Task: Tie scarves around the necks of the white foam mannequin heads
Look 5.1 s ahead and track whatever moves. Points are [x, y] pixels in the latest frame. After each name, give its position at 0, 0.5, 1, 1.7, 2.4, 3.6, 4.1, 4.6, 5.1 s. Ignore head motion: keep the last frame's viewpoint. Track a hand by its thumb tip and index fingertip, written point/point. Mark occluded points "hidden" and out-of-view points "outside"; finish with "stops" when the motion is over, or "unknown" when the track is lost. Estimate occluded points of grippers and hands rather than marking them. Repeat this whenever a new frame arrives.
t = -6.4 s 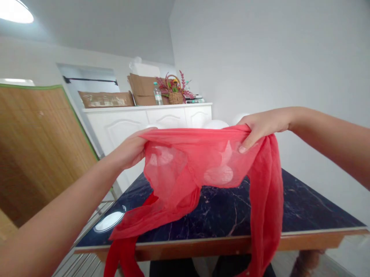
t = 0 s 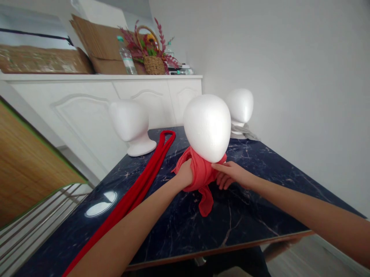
sheer coral-pink scarf: [201, 171] [205, 171] [204, 170] [205, 174] [205, 171] [198, 170] [205, 172] [251, 150] [259, 147]
white foam mannequin head: [207, 129] [207, 129] [207, 129] [207, 129] [207, 129] [207, 129] [207, 129] [249, 109] [264, 112]
right hand: [209, 165]/[214, 178] [219, 172]/[225, 177] [226, 165]/[229, 163] [222, 166]/[234, 179] [203, 171]/[197, 180] [207, 163]/[199, 175] [217, 154]/[223, 145] [256, 136]/[253, 126] [261, 139]/[263, 130]

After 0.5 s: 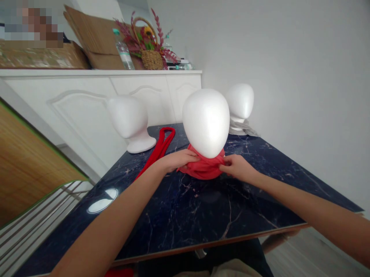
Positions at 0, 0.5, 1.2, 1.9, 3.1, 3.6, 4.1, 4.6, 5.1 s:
sheer coral-pink scarf: [205, 167] [204, 166] [205, 169] [205, 166] [198, 166] [205, 168] [251, 145] [258, 143] [256, 146]
white foam mannequin head: [206, 125] [206, 125] [206, 125] [206, 125] [206, 125] [206, 125] [250, 103] [264, 107] [258, 111]
right hand: [219, 168]/[225, 173] [226, 161]/[229, 159] [222, 162]/[234, 174] [203, 167]/[197, 176] [207, 159]/[199, 171] [217, 150]/[223, 141] [256, 132]/[253, 122] [261, 135]/[263, 126] [253, 157]/[267, 157]

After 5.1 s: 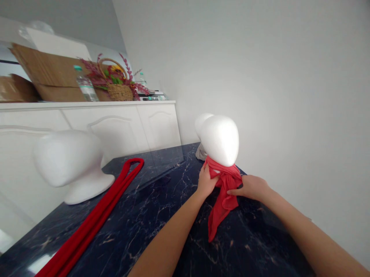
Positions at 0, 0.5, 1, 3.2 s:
white foam mannequin head: [220, 142] [220, 143] [220, 142] [214, 148]
white foam mannequin head: [71, 162] [71, 162] [71, 162] [132, 184]
left hand: [220, 176]/[212, 162] [219, 177]/[213, 162] [220, 174]/[198, 158] [150, 218]/[147, 192]
right hand: [226, 192]/[241, 187] [269, 181]/[264, 176] [259, 176]/[255, 174] [153, 245]/[167, 204]

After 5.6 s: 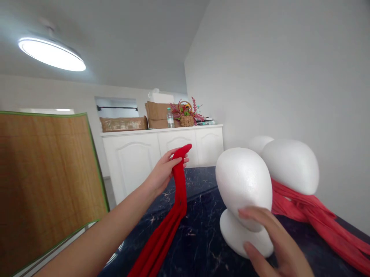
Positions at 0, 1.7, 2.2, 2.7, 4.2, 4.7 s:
long dark red scarf: [178, 206] [293, 116] [307, 189] [283, 216] [249, 248] [239, 239]

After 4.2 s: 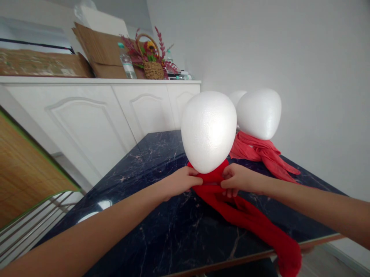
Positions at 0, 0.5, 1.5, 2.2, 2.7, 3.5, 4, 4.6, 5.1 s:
long dark red scarf: [212, 185] [204, 180] [195, 184] [190, 189] [187, 203] [192, 204] [201, 204] [203, 202] [208, 203]
left hand: [202, 183]/[206, 185] [189, 177]/[192, 174] [169, 182]/[171, 183] [159, 187]/[160, 187] [168, 208]/[169, 210] unknown
right hand: [223, 188]/[221, 190] [234, 181]/[233, 181] [232, 184]/[234, 183] [226, 186]/[234, 186] [199, 209]/[199, 211] [199, 208]/[202, 209] [203, 229]/[207, 235] [203, 215]/[205, 218] [205, 216]/[209, 217]

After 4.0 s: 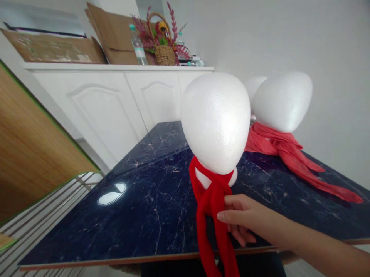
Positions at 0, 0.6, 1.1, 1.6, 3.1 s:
long dark red scarf: [215, 192] [218, 190] [223, 191] [231, 197] [236, 179]
right hand: [216, 216]/[219, 222] [217, 203]/[218, 205] [219, 204]/[223, 205] [232, 209]/[232, 218] [263, 192]/[250, 170]

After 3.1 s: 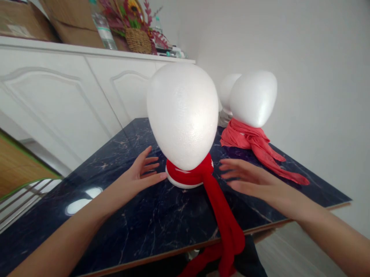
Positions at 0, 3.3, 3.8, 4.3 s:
white foam mannequin head: [183, 119] [183, 119] [320, 113] [234, 97]
long dark red scarf: [207, 175] [207, 175] [293, 168] [233, 169]
right hand: [229, 186]/[221, 165] [322, 169]/outside [292, 151]/outside [232, 145]/[301, 84]

